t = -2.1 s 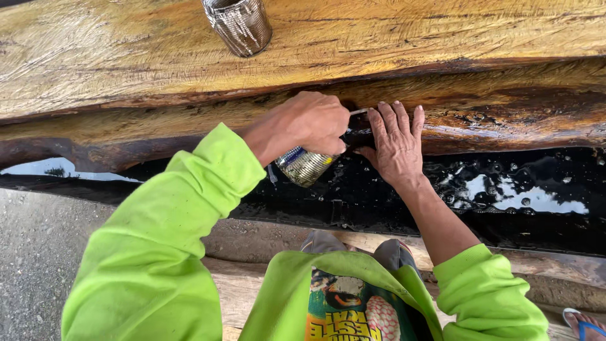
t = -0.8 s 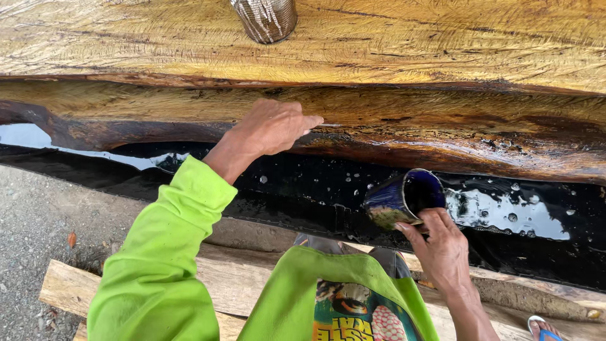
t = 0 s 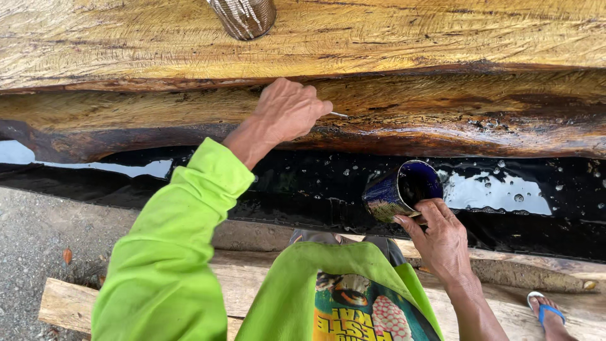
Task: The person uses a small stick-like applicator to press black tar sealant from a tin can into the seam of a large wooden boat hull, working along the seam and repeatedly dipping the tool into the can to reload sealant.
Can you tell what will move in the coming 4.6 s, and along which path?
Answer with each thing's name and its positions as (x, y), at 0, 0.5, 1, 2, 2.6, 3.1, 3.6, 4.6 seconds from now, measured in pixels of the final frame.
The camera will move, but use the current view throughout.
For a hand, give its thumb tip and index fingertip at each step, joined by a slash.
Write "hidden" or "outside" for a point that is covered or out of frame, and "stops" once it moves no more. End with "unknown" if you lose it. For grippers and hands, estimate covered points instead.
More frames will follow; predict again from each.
tin can with dark blue interior: (402, 192) (407, 197) (415, 199) (391, 165) (373, 177) (370, 180) (377, 142) (397, 151)
thin metal stick tool: (334, 114) (345, 117) (325, 125) (286, 142) (289, 142) (293, 140) (300, 134) (256, 165)
left hand: (306, 105)/(310, 113) (322, 101)/(318, 110) (331, 102)/(322, 111) (282, 170)/(279, 145) (289, 174)/(285, 146) (291, 164)/(284, 141) (315, 153)/(298, 135) (269, 184)/(258, 171)
right hand: (398, 219)/(414, 208) (403, 223)/(419, 214) (409, 225)/(426, 216) (377, 188)/(404, 174) (366, 198)/(387, 178) (364, 203)/(382, 181) (367, 171)/(386, 146) (403, 189)/(422, 168)

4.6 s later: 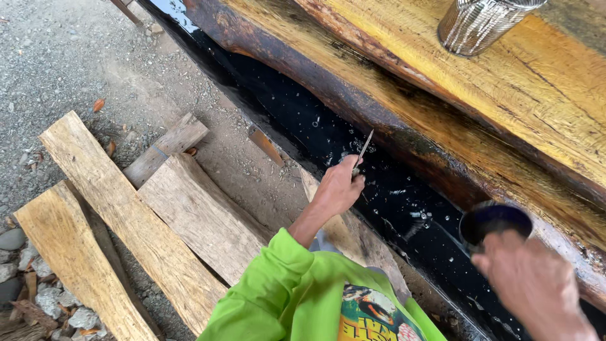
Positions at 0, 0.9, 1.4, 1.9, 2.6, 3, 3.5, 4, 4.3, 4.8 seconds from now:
tin can with dark blue interior: (494, 228) (442, 226) (508, 244) (596, 257) (543, 194) (600, 239) outside (600, 339) (488, 287) (458, 231)
thin metal stick tool: (362, 153) (367, 159) (375, 162) (390, 166) (383, 167) (394, 175) (404, 192) (394, 190) (413, 176) (427, 195)
left hand: (361, 176)/(357, 159) (359, 186)/(361, 163) (367, 187)/(371, 161) (378, 192)/(383, 168) (372, 191)/(376, 168) (380, 198)/(388, 175) (385, 210)/(396, 189) (372, 208)/(385, 185) (384, 193)/(407, 166) (399, 212)/(418, 190)
right hand: (476, 262)/(507, 257) (439, 254)/(453, 244) (497, 273)/(523, 265) (574, 285)/(601, 276) (527, 235)/(552, 226) (602, 265)/outside outside outside (472, 311)/(485, 302) (435, 237)/(439, 228)

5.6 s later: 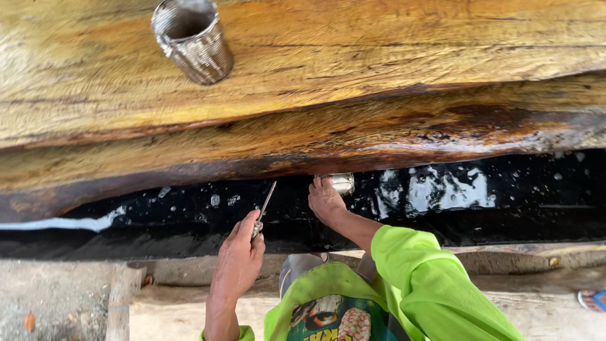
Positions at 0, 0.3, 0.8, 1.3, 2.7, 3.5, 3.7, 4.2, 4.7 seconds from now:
tin can with dark blue interior: (338, 184) (333, 187) (355, 191) (442, 167) outside (369, 189) (393, 192) (510, 188) (500, 131)
thin metal stick tool: (265, 205) (254, 211) (284, 195) (329, 192) (335, 202) (314, 210) (315, 212) (343, 203) (332, 183)
left hand: (259, 237)/(255, 211) (250, 241)/(245, 215) (277, 223)/(274, 196) (317, 219)/(317, 191) (322, 227)/(325, 196) (302, 239)/(303, 209) (304, 240)/(304, 211) (330, 232)/(332, 204) (323, 214)/(321, 185)
right hand: (321, 202)/(316, 191) (318, 211)/(318, 203) (356, 217)/(362, 213) (460, 168)/(457, 171) outside (379, 171)/(385, 170) (400, 174)/(411, 169) (507, 196)/(516, 193) (494, 156)/(503, 144)

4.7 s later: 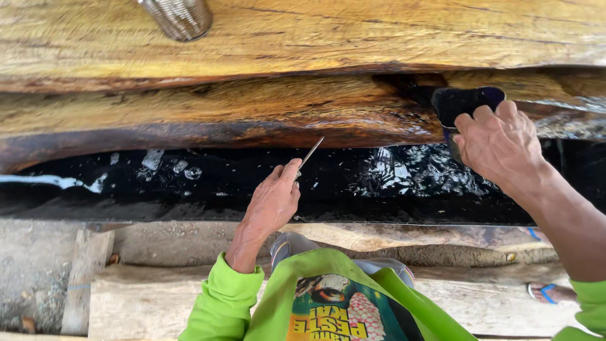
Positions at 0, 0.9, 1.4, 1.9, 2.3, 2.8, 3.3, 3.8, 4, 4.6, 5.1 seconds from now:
tin can with dark blue interior: (466, 116) (356, 95) (304, 77) (214, 50) (203, 81) (316, 150) (257, 165) (239, 165) (231, 165) (204, 165) (149, 137)
thin metal stick tool: (307, 157) (260, 172) (233, 189) (209, 205) (183, 187) (184, 182) (191, 178) (197, 171) (186, 169) (108, 124) hidden
left hand: (295, 187)/(296, 158) (258, 202)/(251, 176) (237, 219)/(226, 194) (220, 233)/(202, 212) (203, 214)/(177, 195) (204, 209)/(177, 195) (209, 214)/(186, 190) (207, 199)/(195, 180) (192, 197)/(181, 177) (103, 150)/(97, 124) (121, 123)/(128, 126)
right hand: (458, 139)/(467, 129) (365, 122)/(366, 115) (287, 109)/(297, 102) (193, 99)/(208, 98) (216, 104)/(215, 95) (320, 169)/(326, 155) (265, 182)/(262, 175) (221, 178)/(222, 176) (231, 176)/(232, 171) (209, 182)/(215, 170) (147, 150)/(157, 137)

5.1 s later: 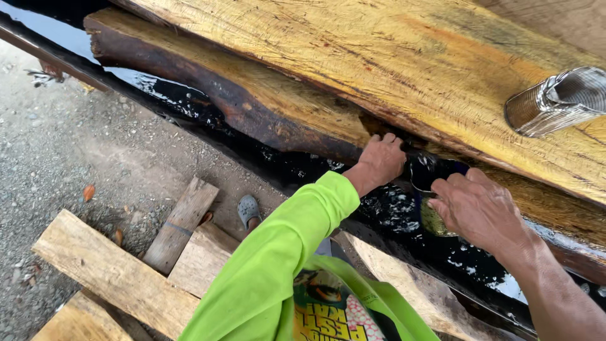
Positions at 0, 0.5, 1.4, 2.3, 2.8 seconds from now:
tin can with dark blue interior: (438, 192) (424, 174) (370, 135) (304, 98) (260, 86)
thin metal stick tool: hidden hidden hidden (284, 112) (263, 117)
left hand: (405, 162)/(398, 162) (375, 149)/(371, 137) (339, 141)/(322, 113) (280, 116)/(277, 97) (267, 124)/(248, 93)
right hand: (434, 203)/(442, 195) (417, 189)/(424, 179) (367, 157)/(373, 146) (297, 113)/(307, 115) (259, 110)/(272, 107)

